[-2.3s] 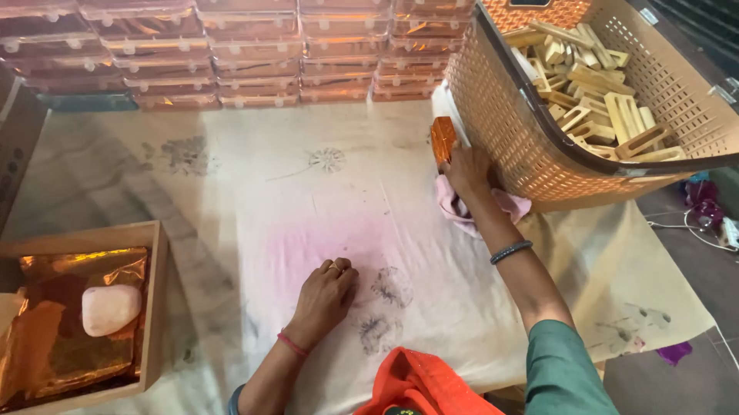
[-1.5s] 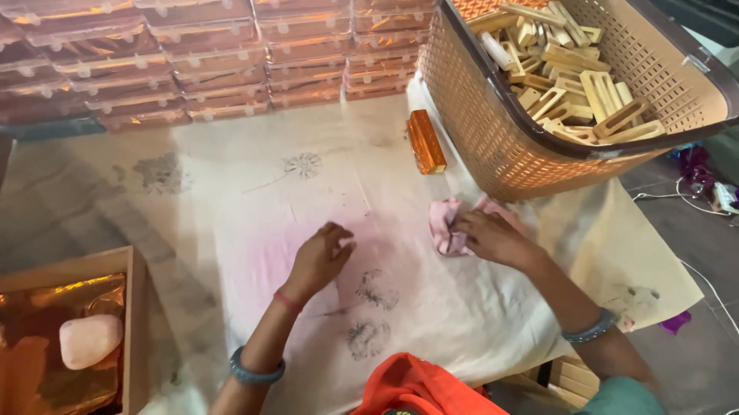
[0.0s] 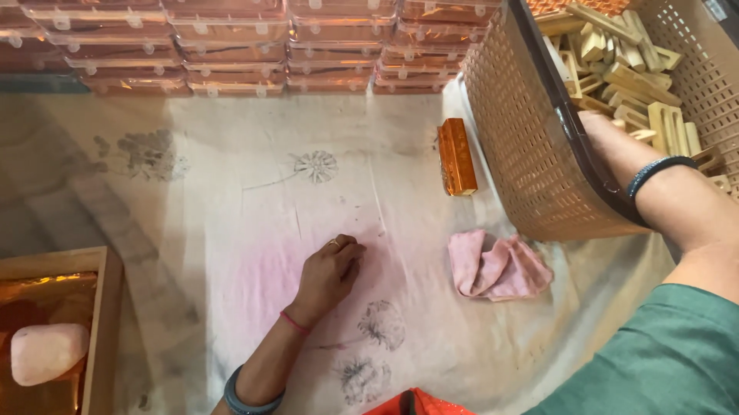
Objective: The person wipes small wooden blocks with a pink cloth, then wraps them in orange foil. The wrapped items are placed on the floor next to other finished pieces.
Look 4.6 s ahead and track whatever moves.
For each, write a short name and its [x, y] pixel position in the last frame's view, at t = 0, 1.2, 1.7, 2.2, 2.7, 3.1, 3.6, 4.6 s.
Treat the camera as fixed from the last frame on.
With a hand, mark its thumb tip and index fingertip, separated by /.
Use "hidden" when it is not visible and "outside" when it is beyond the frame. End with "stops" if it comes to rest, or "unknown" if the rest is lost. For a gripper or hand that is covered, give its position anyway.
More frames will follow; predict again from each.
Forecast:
pink cloth: [498, 266] [498, 266] [498, 266] [498, 266] [487, 273] [399, 269] [323, 319] [316, 319]
slotted wooden block: hidden [621, 88] [559, 116] [311, 257] [300, 260] [307, 265] [316, 261] [299, 263]
slotted wooden block: hidden [683, 14] [693, 69] outside outside stops
left hand: [357, 261]/[361, 252] [359, 263]/[366, 254] [373, 268]/[365, 239] [312, 264]/[319, 243] [279, 250]/[305, 262] [288, 252]/[312, 261] [303, 262]/[322, 248] [293, 256]/[316, 247]
right hand: [518, 115]/[517, 118] [648, 30]/[631, 16] [565, 68]/[616, 32] [326, 222]/[347, 198] [474, 294]/[477, 259] [396, 273]/[391, 258] [331, 323]/[317, 324] [322, 330]/[302, 316]

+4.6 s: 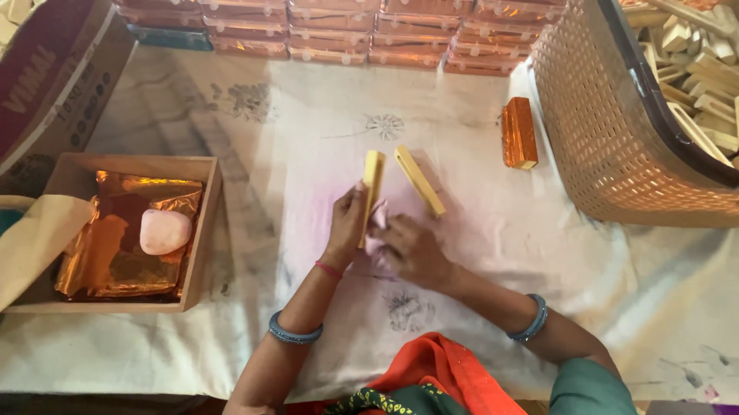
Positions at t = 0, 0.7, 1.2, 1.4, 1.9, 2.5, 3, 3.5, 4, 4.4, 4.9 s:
pink cloth: [382, 234] [408, 185] [411, 196] [411, 201] [382, 233] [414, 183] [358, 240] [400, 217] [407, 219] [373, 246] [380, 242]
slotted wooden block: [369, 196] [389, 224] [385, 208] [391, 208] [357, 195] [401, 238] [356, 197] [374, 207] [383, 217] [349, 196] [361, 208]
left hand: [367, 185]/[384, 188] [383, 202]/[402, 191] [383, 201]/[392, 191] [395, 205]/[402, 191] [355, 184]/[366, 197] [403, 214]/[417, 214] [341, 187]/[358, 207] [372, 191]/[385, 194] [380, 201]/[397, 206] [331, 180]/[365, 178] [342, 182]/[372, 192]
right hand: [385, 248]/[371, 230] [406, 198]/[410, 176] [413, 185]/[414, 169] [410, 193]/[412, 172] [381, 239]/[385, 211] [422, 182]/[414, 174] [358, 265]/[349, 244] [419, 201]/[412, 184] [419, 190]/[416, 167] [363, 269]/[352, 252] [382, 234]/[368, 213]

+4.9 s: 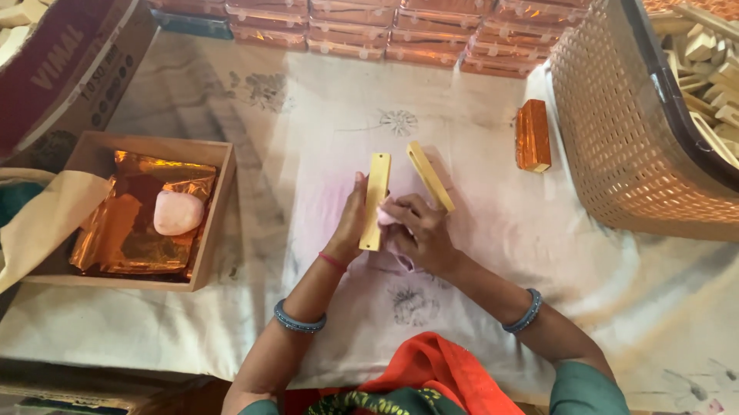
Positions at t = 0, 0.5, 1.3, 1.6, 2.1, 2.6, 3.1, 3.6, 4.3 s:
pink cloth: [394, 234] [392, 235] [406, 213] [402, 217] [421, 217] [436, 226] [437, 217] [415, 232] [427, 222]
slotted wooden block: [375, 201] [367, 201] [379, 217] [370, 204] [322, 180] stops
slotted wooden block: [430, 176] [430, 176] [430, 176] [430, 176] [430, 176] [412, 197] [403, 180] [411, 179] [402, 182]
left hand: [358, 174]/[387, 186] [360, 179]/[376, 188] [381, 188]/[398, 189] [369, 180]/[383, 173] [305, 160]/[282, 145] [394, 216]/[393, 167] [390, 202]/[373, 195] [390, 214]/[381, 201] [394, 200]/[387, 186]
right hand: [395, 226]/[384, 204] [380, 240]/[372, 222] [405, 210]/[395, 194] [387, 239]/[374, 234] [436, 183]/[433, 176] [440, 206]/[428, 188] [448, 164]/[458, 149] [405, 221]/[394, 204] [433, 180]/[425, 162]

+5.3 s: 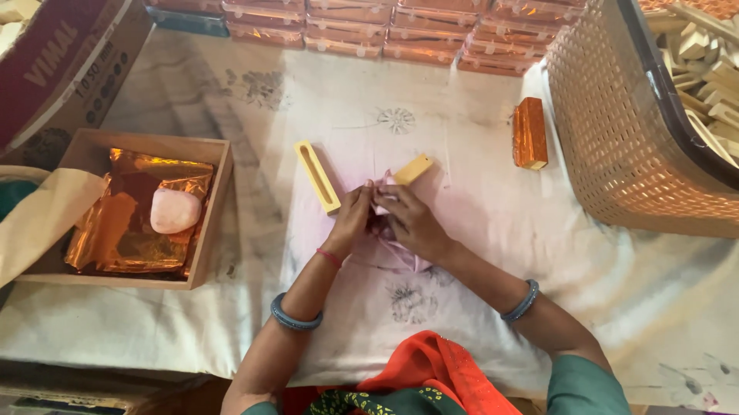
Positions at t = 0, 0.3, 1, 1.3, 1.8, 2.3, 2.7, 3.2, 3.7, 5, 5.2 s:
pink cloth: [398, 233] [428, 216] [408, 232] [422, 214] [408, 240] [406, 225] [426, 219] [394, 227] [407, 227] [426, 209] [421, 214]
slotted wooden block: [405, 174] [400, 179] [400, 176] [399, 180] [402, 176] [403, 180] [397, 185] [409, 182] [393, 187] [402, 181] [402, 183]
left hand: [368, 182]/[381, 199] [390, 199]/[382, 189] [399, 211]/[387, 203] [381, 194]/[384, 184] [388, 217]/[382, 182] [388, 208]/[386, 179] [369, 188]/[357, 168] [378, 216]/[368, 166] [386, 204]/[383, 184] [378, 192]/[373, 173] [384, 207]/[385, 182]
right hand: [394, 215]/[377, 198] [442, 170]/[433, 151] [399, 201]/[383, 178] [439, 173]/[424, 156] [402, 211]/[385, 197] [414, 202]/[401, 185] [438, 171]/[429, 157] [390, 213]/[374, 195] [410, 198]/[395, 178] [449, 168]/[436, 156] [436, 179]/[424, 170]

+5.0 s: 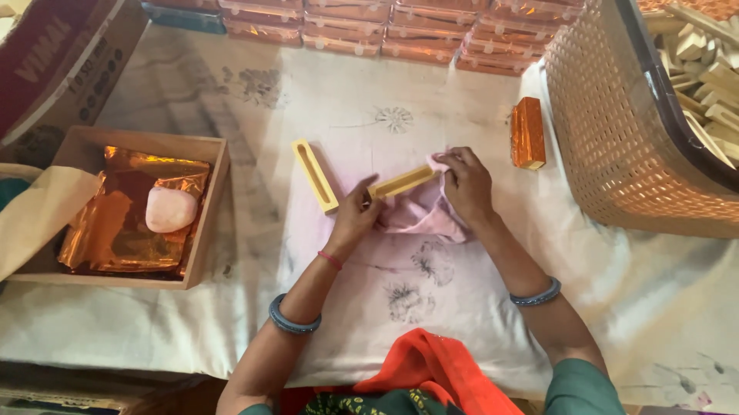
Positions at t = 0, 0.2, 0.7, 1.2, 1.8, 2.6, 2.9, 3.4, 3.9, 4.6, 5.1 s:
pink cloth: [427, 211] [421, 215] [417, 217] [413, 212] [414, 224] [481, 248] stops
slotted wooden block: [315, 176] [315, 176] [315, 176] [315, 176] [315, 176] [315, 176] [317, 172] [378, 196] [366, 200] [368, 201] [375, 192]
slotted wooden block: [403, 182] [403, 184] [402, 185] [399, 174] [399, 179] [416, 203] [441, 171] [423, 167] [364, 193] [367, 194] [373, 186]
left hand: [379, 193]/[374, 174] [384, 208]/[386, 183] [389, 209]/[385, 183] [389, 195]/[381, 182] [372, 183]/[380, 201] [399, 213]/[414, 191] [343, 185]/[297, 147] [353, 210]/[339, 150] [346, 204]/[331, 148] [342, 201]/[339, 152] [343, 192]/[333, 150]
right hand: [450, 170]/[437, 158] [436, 181]/[425, 172] [425, 189]/[410, 185] [433, 185]/[421, 165] [418, 189]/[412, 165] [424, 220]/[415, 191] [442, 196]/[438, 161] [439, 180]/[438, 157] [383, 206]/[377, 184] [385, 211]/[373, 183] [389, 204]/[380, 177]

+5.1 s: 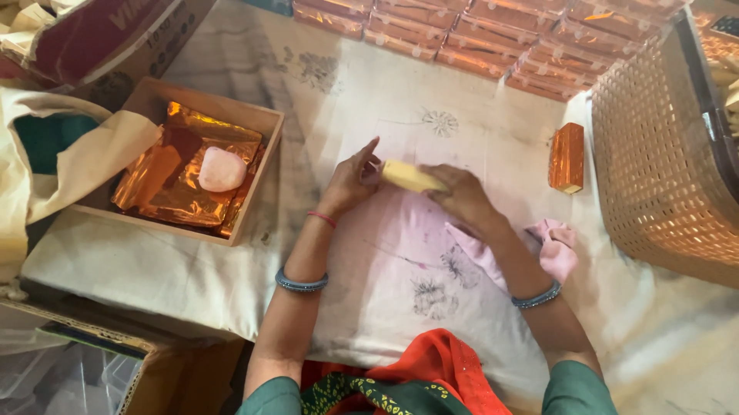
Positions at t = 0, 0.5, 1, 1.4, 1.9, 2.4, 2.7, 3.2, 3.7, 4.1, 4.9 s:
slotted wooden block: [413, 183] [443, 153] stops
slotted wooden block: [415, 176] [444, 146] stops
pale pink stone: [222, 169] [222, 169] [222, 169] [222, 169] [222, 169] [208, 158] [200, 136] [207, 121] [205, 146] [210, 161] [215, 164]
orange foil sheet: hidden hidden hidden hidden hidden hidden [171, 164] [180, 155] [170, 121] [157, 121] [294, 165]
left hand: [379, 180]/[377, 137] [377, 177]/[372, 139] [377, 174]/[377, 144] [277, 122]/[277, 113] [193, 178]/[182, 159] [202, 181]/[188, 165] [203, 188]/[184, 157] [194, 164]/[190, 168] [148, 136]/[149, 149] [160, 139]/[150, 161] [267, 166]/[273, 147]
right hand: [424, 198]/[419, 170] [450, 165]/[455, 139] [447, 162]/[461, 129] [496, 125]/[489, 133] [469, 130]/[471, 125] [217, 175]/[189, 129] [196, 162]/[197, 111] [189, 143]/[210, 93] [205, 166]/[197, 129] [205, 165]/[202, 133] [382, 170]/[378, 135]

